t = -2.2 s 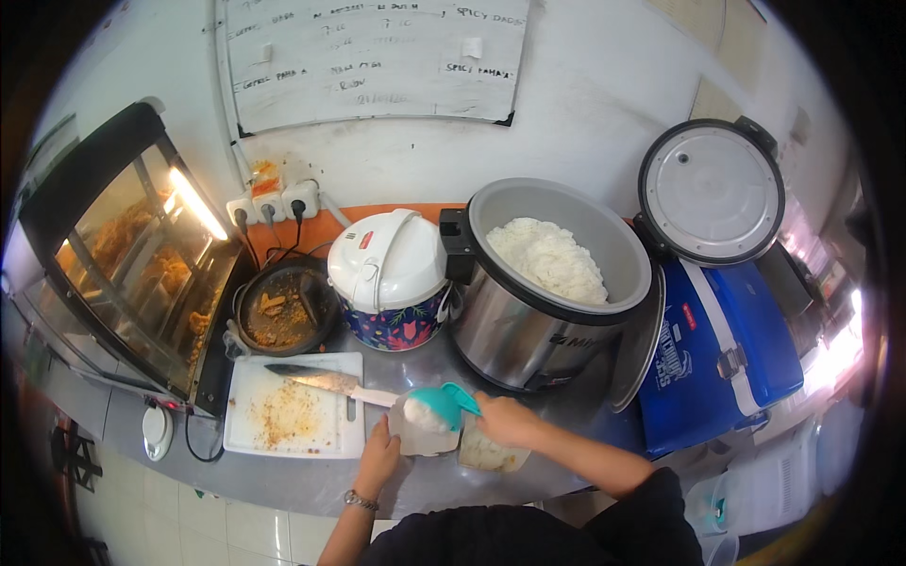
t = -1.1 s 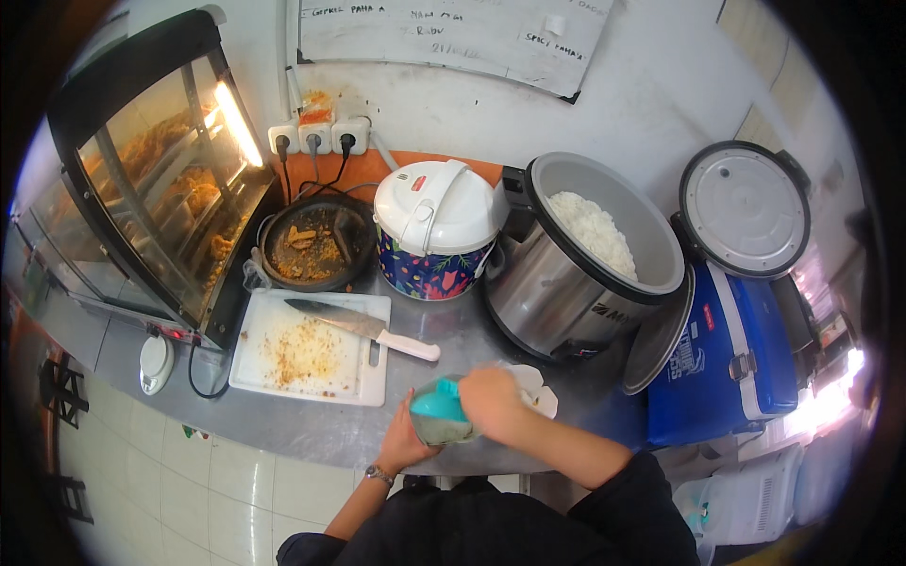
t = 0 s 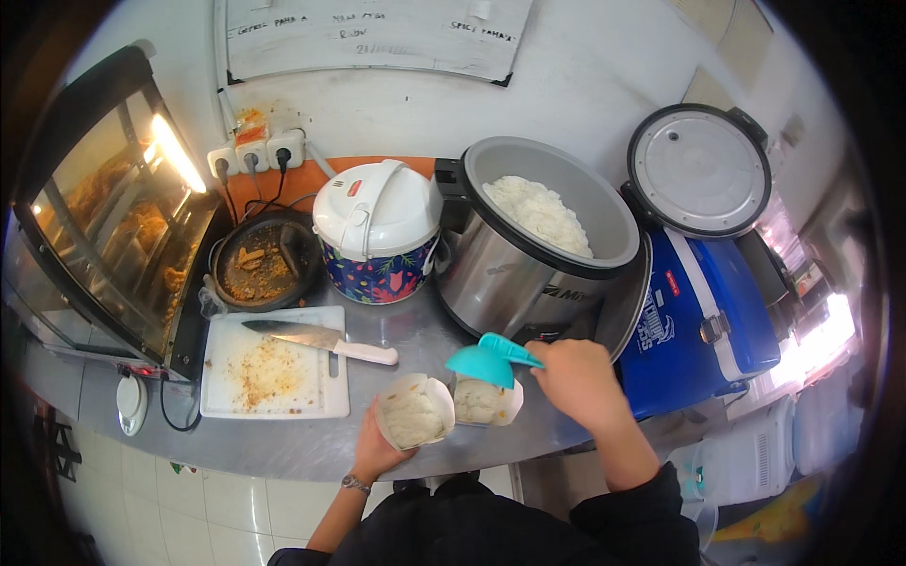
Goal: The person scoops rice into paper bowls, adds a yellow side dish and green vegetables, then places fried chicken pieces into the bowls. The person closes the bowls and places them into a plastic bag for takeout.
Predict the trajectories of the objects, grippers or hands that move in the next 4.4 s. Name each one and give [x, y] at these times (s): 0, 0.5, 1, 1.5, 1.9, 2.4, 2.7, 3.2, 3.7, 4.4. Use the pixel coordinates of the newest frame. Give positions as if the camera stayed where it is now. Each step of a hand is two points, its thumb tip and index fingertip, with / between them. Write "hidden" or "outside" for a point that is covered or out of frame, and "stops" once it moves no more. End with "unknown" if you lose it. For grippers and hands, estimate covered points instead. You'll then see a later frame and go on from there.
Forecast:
teal plastic rice scoop: [487, 362] [477, 384] [487, 398] [496, 387] [818, 165] [771, 151] [656, 102] [529, 122] [417, 104] [605, 167]
paper bowl with orange and green print: [415, 412] [412, 412] [411, 411] [407, 412] [389, 418] [386, 415] [381, 419] [389, 418] [388, 420] [378, 422]
large rice cooker lid: [698, 171] [698, 171] [698, 171] [698, 171] [698, 171] [701, 160] [663, 124] [560, 202] [542, 202] [551, 200]
left hand: [416, 446]/[386, 398] [419, 445]/[389, 398] [419, 447]/[388, 398] [419, 447]/[392, 401] [416, 445]/[398, 416] [415, 444]/[373, 418] [410, 445]/[366, 422] [418, 447]/[381, 420] [411, 439]/[384, 418] [409, 443]/[365, 421]
right hand: [532, 372]/[535, 363] [511, 387]/[511, 386] [516, 395]/[515, 396] [532, 380]/[532, 381] [802, 185]/[800, 197] [756, 168]/[755, 188] [695, 131]/[705, 118] [580, 148]/[581, 133] [457, 120]/[461, 112] [624, 201]/[630, 191]

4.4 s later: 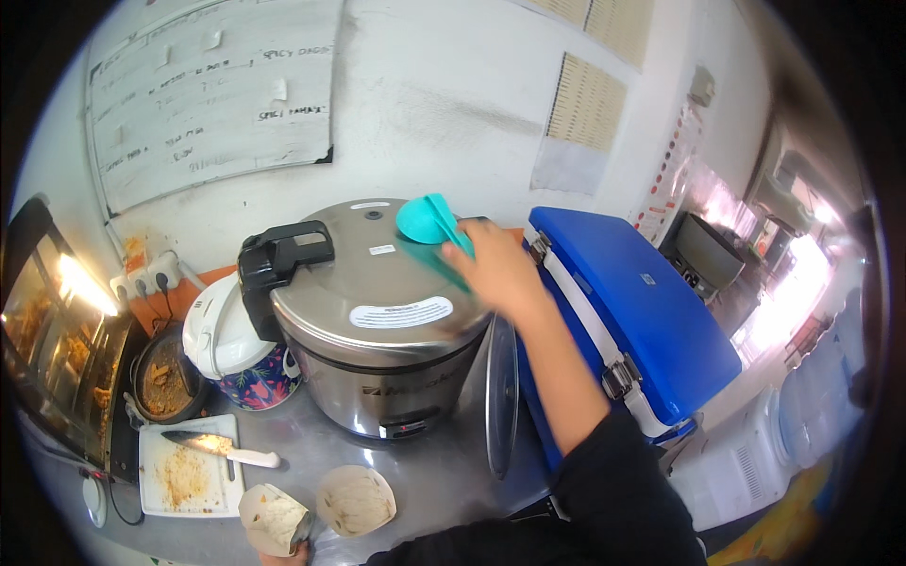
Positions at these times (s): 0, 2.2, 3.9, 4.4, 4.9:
paper bowl with blue print: [355, 499] [355, 499] [85, 524] hidden hidden
right hand: [452, 258]/[466, 240] [510, 414]/[508, 408] [115, 535]/[116, 535] unknown

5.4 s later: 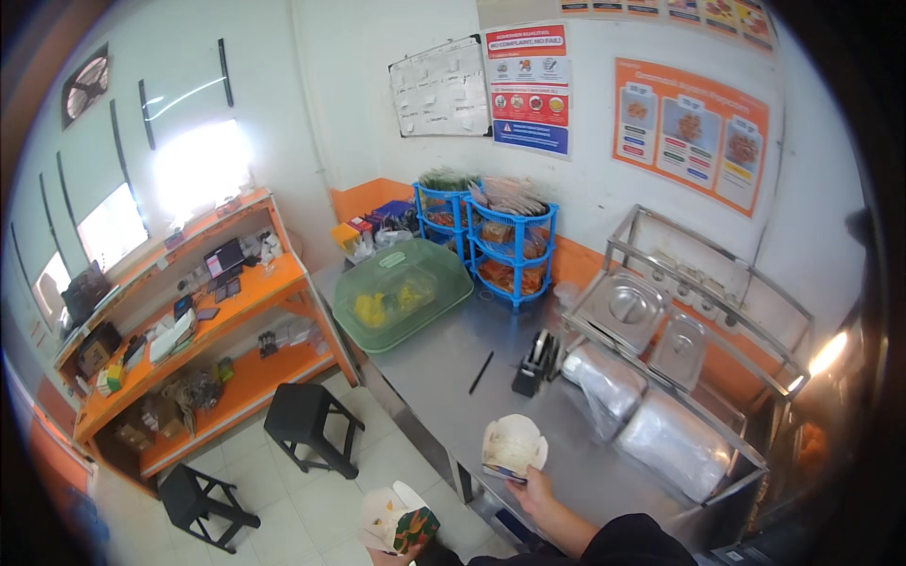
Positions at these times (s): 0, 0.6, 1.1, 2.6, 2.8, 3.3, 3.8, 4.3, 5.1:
paper bowl with blue print: [512, 449] [460, 355] stops
long paper receipt: hidden hidden hidden [243, 353] [204, 325] [261, 277] [298, 262] [314, 249] [345, 286]
green mesh food cover: [402, 291] [402, 291] [402, 291] [402, 291] [402, 291] [402, 291] [407, 306] [390, 254] [424, 210]
right hand: [526, 465]/[522, 462] [497, 428]/[493, 424] unknown

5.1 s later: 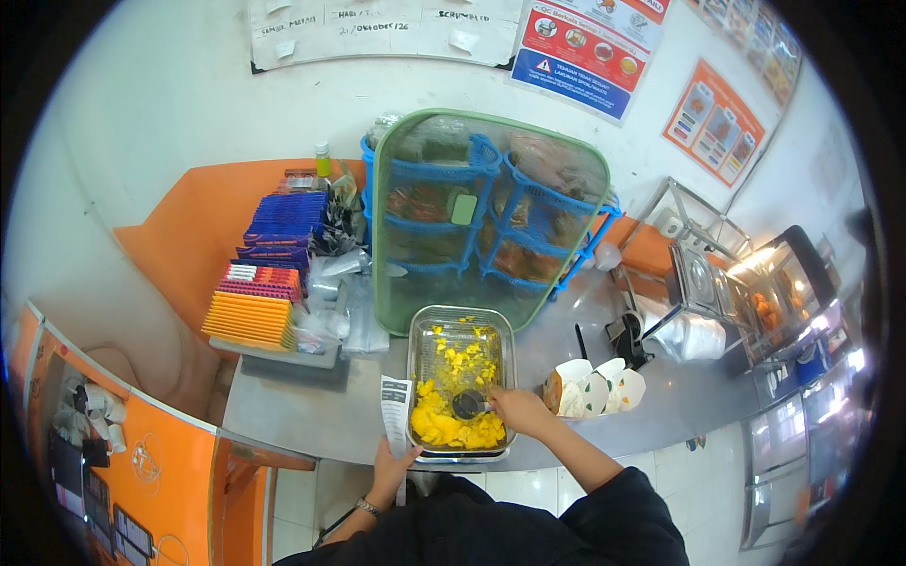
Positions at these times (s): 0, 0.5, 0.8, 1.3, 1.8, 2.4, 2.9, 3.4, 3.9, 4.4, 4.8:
long paper receipt: [396, 429] [414, 424] [416, 423] [412, 423] [414, 421] [413, 419] [409, 419] [387, 420] [372, 435] [393, 461] [391, 496]
small metal measuring scoop: [471, 405] [477, 440] [478, 434] [486, 406] [473, 425] [473, 425] [473, 418] [586, 391] [560, 391] [473, 411] [466, 370]
left hand: [422, 448]/[403, 435] [433, 455]/[402, 425] [434, 450]/[408, 424] [433, 452]/[409, 427] [435, 451]/[408, 425] [439, 450]/[409, 426] [437, 449]/[407, 428] [412, 448]/[398, 432] [393, 450]/[386, 443] [416, 465]/[404, 458] [406, 493]/[396, 490]
right hand: [492, 407]/[493, 402] [506, 456]/[493, 447] [491, 439]/[483, 430] [503, 415]/[496, 410] [495, 439]/[485, 429] [497, 442]/[489, 436] [501, 422]/[494, 426] [600, 412]/[596, 403] [584, 412]/[575, 405] [509, 422]/[498, 408] [573, 164]/[588, 122]

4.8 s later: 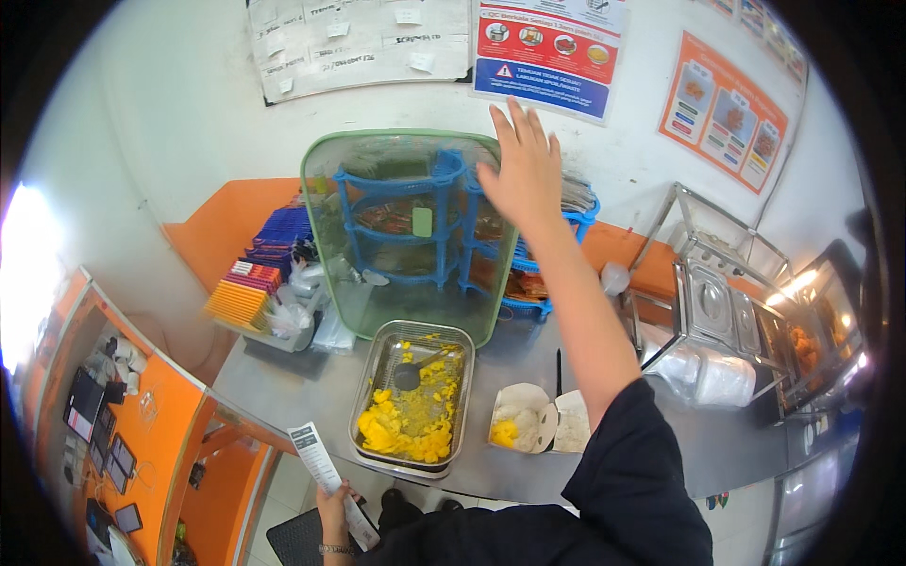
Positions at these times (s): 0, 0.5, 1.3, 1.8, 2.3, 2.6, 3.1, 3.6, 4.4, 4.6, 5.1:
long paper receipt: [330, 481] [237, 458] [254, 392] [302, 408] [260, 367] [233, 367] [228, 374] [227, 373] [303, 352] [330, 357] [323, 354]
green mesh food cover: [411, 233] [398, 378] [389, 362] [421, 377] [413, 365] stops
clear packet of green vegetables: hidden hidden hidden hidden hidden hidden hidden [419, 134] [341, 388] [358, 376] [358, 385]
clear packet of green vegetables: hidden hidden hidden hidden hidden hidden hidden hidden [451, 282] [440, 307] [418, 152]
left hand: [345, 483]/[337, 478] [237, 453]/[236, 441] [259, 394]/[260, 384] [307, 430]/[307, 412] [228, 358]/[261, 342] [202, 368]/[234, 339] [195, 378]/[221, 347] [192, 377]/[223, 347] [326, 372]/[328, 366] [344, 366]/[342, 359] [345, 372]/[345, 368]
right hand: [488, 162]/[493, 114] [451, 498]/[417, 487] [401, 486]/[383, 480] [444, 497]/[438, 480] [430, 211]/[422, 193] [435, 175]/[430, 153] [436, 169]/[438, 165] [433, 144]/[432, 138] [454, 282]/[453, 260] [444, 306]/[440, 291] [428, 160]/[432, 151]

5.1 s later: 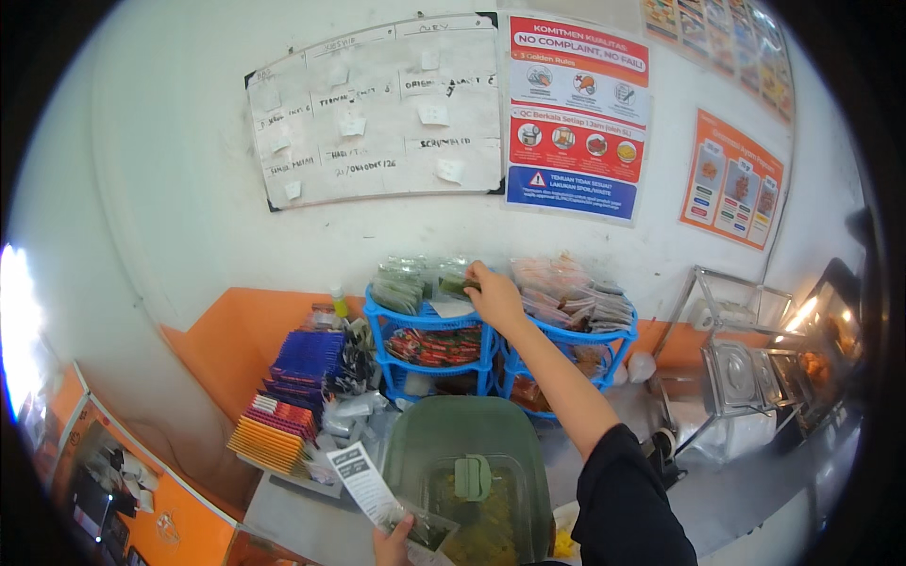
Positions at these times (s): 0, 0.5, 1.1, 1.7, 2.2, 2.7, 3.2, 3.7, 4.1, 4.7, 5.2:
long paper receipt: [379, 502] [265, 504] [299, 493] [416, 512] [384, 533] [332, 563] outside outside outside [537, 525] [536, 494]
clear packet of green vegetables: [423, 529] [396, 529] [363, 527] [437, 531] [412, 559] outside outside outside outside [556, 549] [570, 510]
clear packet of green vegetables: hidden hidden [606, 309] [472, 520] [553, 543] [580, 517] [574, 517] [574, 522] [590, 501] [656, 524] [684, 515]
left hand: [407, 519]/[405, 513] [315, 541]/[319, 537] [345, 520]/[348, 514] [446, 528]/[433, 508] [415, 551]/[401, 535] outside/[340, 557] outside outside outside [562, 542]/[552, 527] [570, 510]/[561, 492]
right hand: [467, 287]/[470, 277] [496, 303]/[497, 299] [611, 324]/[607, 322] [472, 515]/[468, 489] [562, 533]/[564, 520] [587, 528]/[588, 506] [572, 513]/[573, 503] [575, 519]/[568, 510] [589, 495]/[592, 485] [660, 522]/[659, 503] [582, 499]/[579, 491]

